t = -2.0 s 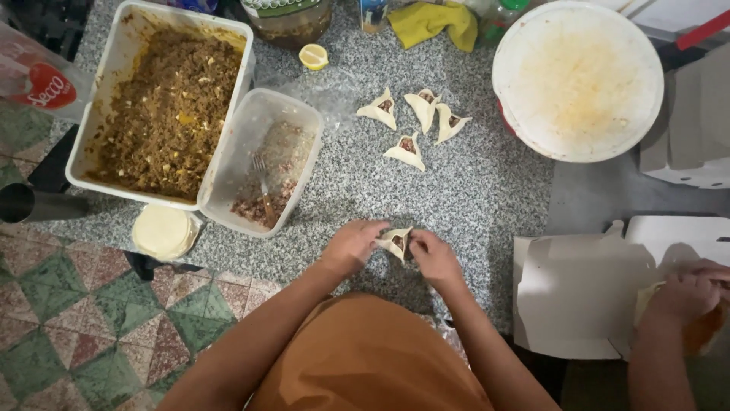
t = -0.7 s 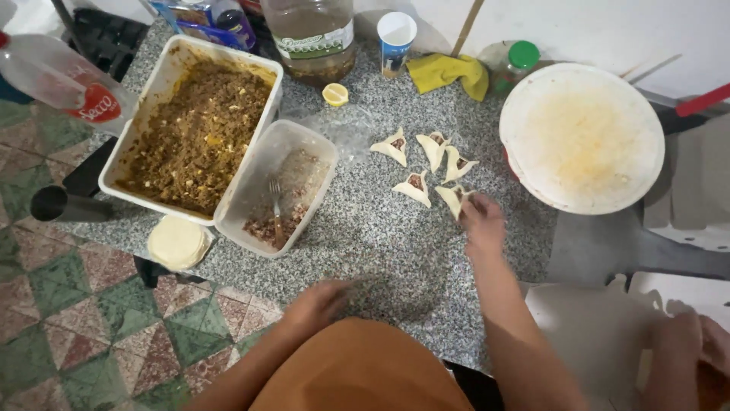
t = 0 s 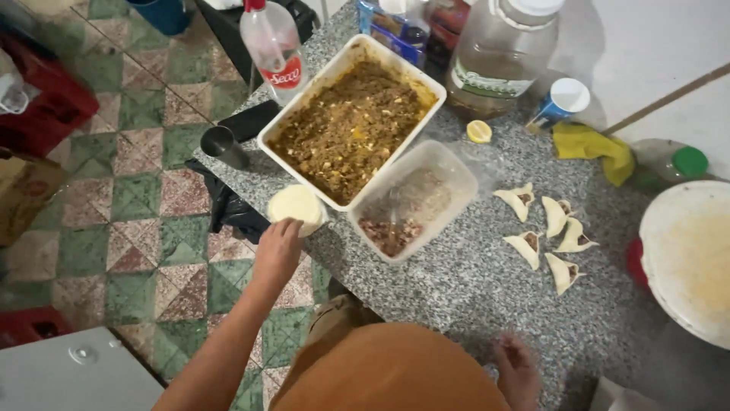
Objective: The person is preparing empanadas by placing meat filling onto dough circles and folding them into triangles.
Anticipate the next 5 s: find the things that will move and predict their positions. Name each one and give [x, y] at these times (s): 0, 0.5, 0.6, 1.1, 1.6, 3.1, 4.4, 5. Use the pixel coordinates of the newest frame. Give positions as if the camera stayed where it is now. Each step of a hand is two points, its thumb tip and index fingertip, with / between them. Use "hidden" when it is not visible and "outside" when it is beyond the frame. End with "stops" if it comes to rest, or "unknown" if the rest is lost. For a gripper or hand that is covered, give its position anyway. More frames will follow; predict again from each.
empanada dough circle: [293, 207] [293, 207] [293, 207] [295, 207] [294, 203] [283, 197] [432, 311] [515, 327]
clear plastic separator sheet: hidden hidden hidden hidden hidden hidden [451, 333] [487, 239]
left hand: [298, 240]/[301, 221] [287, 235]/[291, 231] [289, 235]/[291, 225] [286, 212]/[292, 204] [302, 221]/[304, 217] [262, 187]/[265, 185] [461, 293]/[463, 295] [491, 307]/[515, 315]
right hand: [499, 345]/[502, 338] [453, 341]/[459, 329] [446, 339]/[452, 327] [428, 334]/[436, 323] [408, 337]/[419, 321] [407, 335]/[413, 324] [493, 323]/[439, 290] [539, 335]/[525, 313]

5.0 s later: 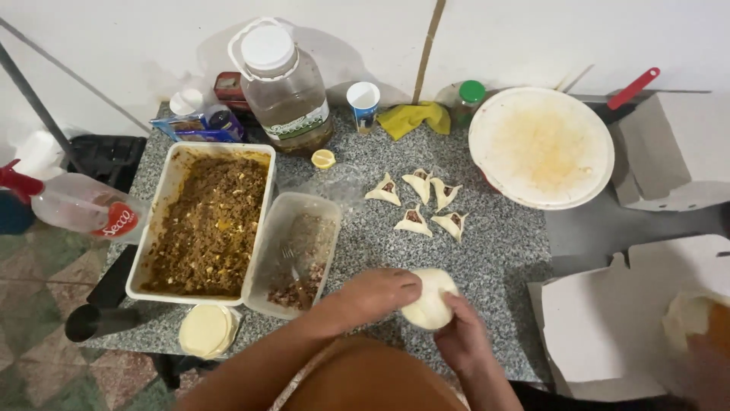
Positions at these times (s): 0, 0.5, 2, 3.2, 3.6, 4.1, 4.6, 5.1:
empanada dough circle: [429, 298] [516, 297] [215, 328] [231, 323] [225, 326] [235, 277] [242, 271] [234, 307]
clear plastic separator sheet: [360, 249] [359, 190] [329, 183] stops
metal fork with wooden handle: [294, 273] [294, 273] [293, 260] [292, 292] [294, 288] [285, 283] [282, 292] [300, 274]
left hand: [396, 299]/[414, 293] [347, 194]/[336, 194] [185, 320]/[212, 305] [209, 302]/[239, 296] [197, 312]/[224, 307] [223, 268]/[244, 255] [207, 263]/[244, 248] [202, 301]/[230, 290]
right hand: [444, 293]/[432, 281] [540, 299]/[527, 284] [299, 290]/[302, 279] [286, 303]/[292, 290] [296, 306]/[300, 291] [286, 304]/[279, 286] [271, 306]/[268, 287] [299, 288]/[302, 282]

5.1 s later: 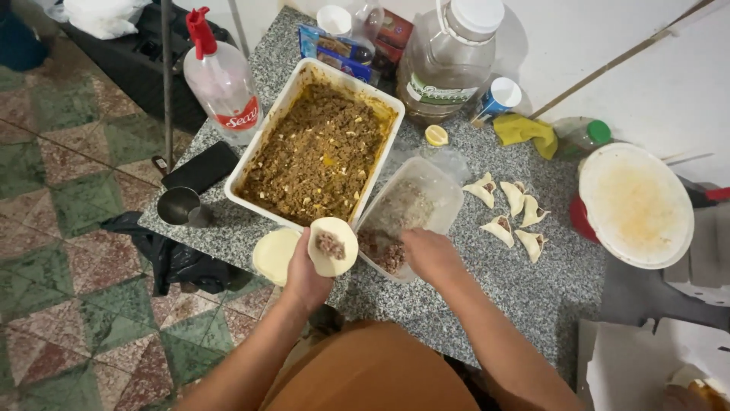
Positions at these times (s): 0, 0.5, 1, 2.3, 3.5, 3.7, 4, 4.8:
empanada dough circle: [332, 247] [334, 251] [326, 251] [358, 222] [356, 222] [355, 222] [354, 221] [320, 237]
metal fork with wooden handle: [399, 239] [382, 249] [392, 252] [376, 246] [388, 253] [386, 254] [379, 257] [426, 214]
left hand: [306, 230]/[328, 228] [307, 232]/[329, 233] [296, 233]/[318, 234] [329, 204]/[365, 199] [326, 203]/[366, 202] [325, 202]/[367, 201] [323, 202]/[364, 201] [289, 222]/[318, 218]
right hand: [407, 253]/[405, 247] [381, 260]/[382, 255] [405, 263]/[402, 252] [380, 279]/[381, 257] [383, 267]/[383, 250] [383, 269]/[383, 252] [384, 279]/[382, 260] [439, 233]/[430, 220]

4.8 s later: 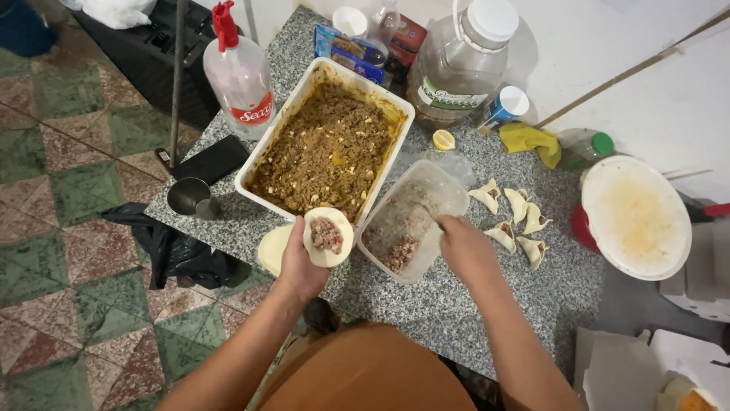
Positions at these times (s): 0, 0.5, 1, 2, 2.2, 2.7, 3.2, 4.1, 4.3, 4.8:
empanada dough circle: [327, 236] [327, 252] [329, 252] [324, 251] [325, 252] [327, 254] [344, 243] [351, 231] [349, 232] [328, 241]
metal fork with wooden handle: [432, 217] [418, 222] [436, 205] [417, 214] [392, 238] [391, 249] [367, 259] [380, 249] [382, 255] [399, 256]
left hand: [298, 219]/[326, 217] [296, 234]/[322, 232] [301, 232]/[325, 231] [294, 233]/[318, 230] [297, 234]/[321, 231] [297, 236]/[322, 236] [316, 223]/[347, 223] [322, 208]/[352, 210] [321, 208]/[352, 204] [294, 224]/[322, 222]
right hand: [444, 237]/[435, 223] [428, 240]/[423, 231] [439, 217]/[439, 209] [425, 232]/[420, 225] [401, 247]/[394, 239] [412, 255]/[403, 247] [383, 284]/[367, 260] [391, 281]/[388, 253] [402, 282]/[392, 261] [406, 273]/[401, 262]

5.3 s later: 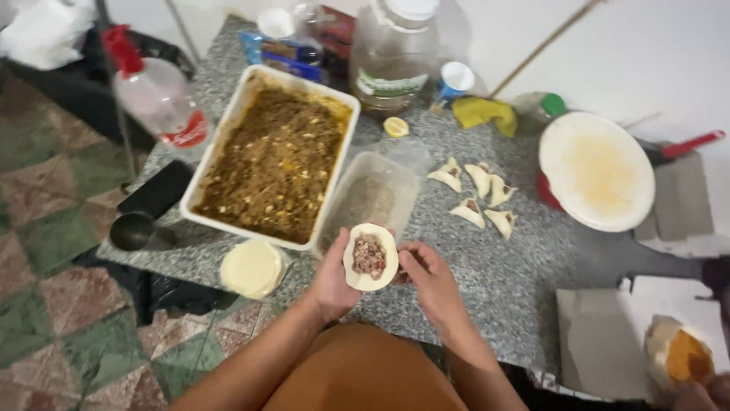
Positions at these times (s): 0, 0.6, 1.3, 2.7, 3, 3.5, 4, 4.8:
empanada dough circle: [370, 257] [468, 277] [484, 285] [475, 280] [473, 281] [471, 284] stops
left hand: [343, 229]/[378, 224] [465, 259]/[459, 257] [486, 280]/[496, 272] [463, 276]/[466, 256] [465, 281]/[463, 276] [467, 283]/[465, 273] [467, 287]/[473, 279] [468, 288]/[470, 268]
right hand: [401, 250]/[396, 249] [488, 276]/[479, 282] [485, 282]/[484, 279] [488, 306]/[486, 298] [485, 278]/[475, 264] [479, 281]/[479, 278] [479, 285]/[472, 275] [472, 286]/[472, 275]

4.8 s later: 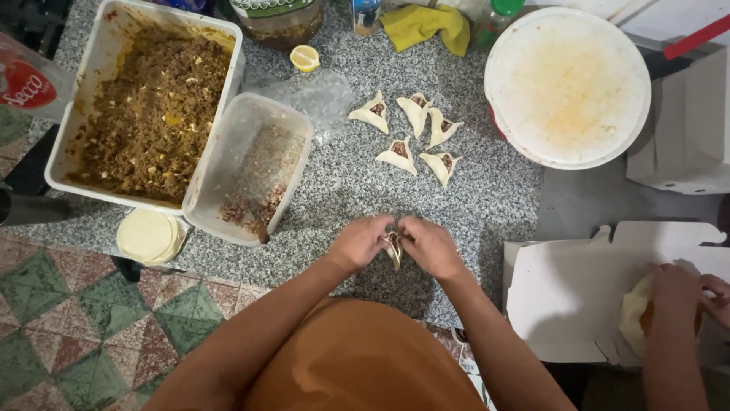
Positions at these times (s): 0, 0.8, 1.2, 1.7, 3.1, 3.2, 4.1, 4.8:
empanada dough circle: [394, 245] [395, 240] [392, 239] [400, 240] [378, 205] [371, 190] [358, 160] [362, 160]
left hand: [390, 246]/[394, 223] [389, 242]/[396, 222] [387, 245]/[386, 224] [405, 227]/[415, 215] [371, 214]/[376, 197] [363, 199]/[368, 182] [340, 145]/[345, 152] [216, 277]/[209, 285]
right hand: [400, 243]/[398, 230] [397, 254]/[399, 251] [391, 259]/[404, 246] [397, 257]/[403, 249] [390, 219]/[390, 219] [384, 204]/[385, 207] [379, 188]/[380, 174] [413, 261]/[421, 253]

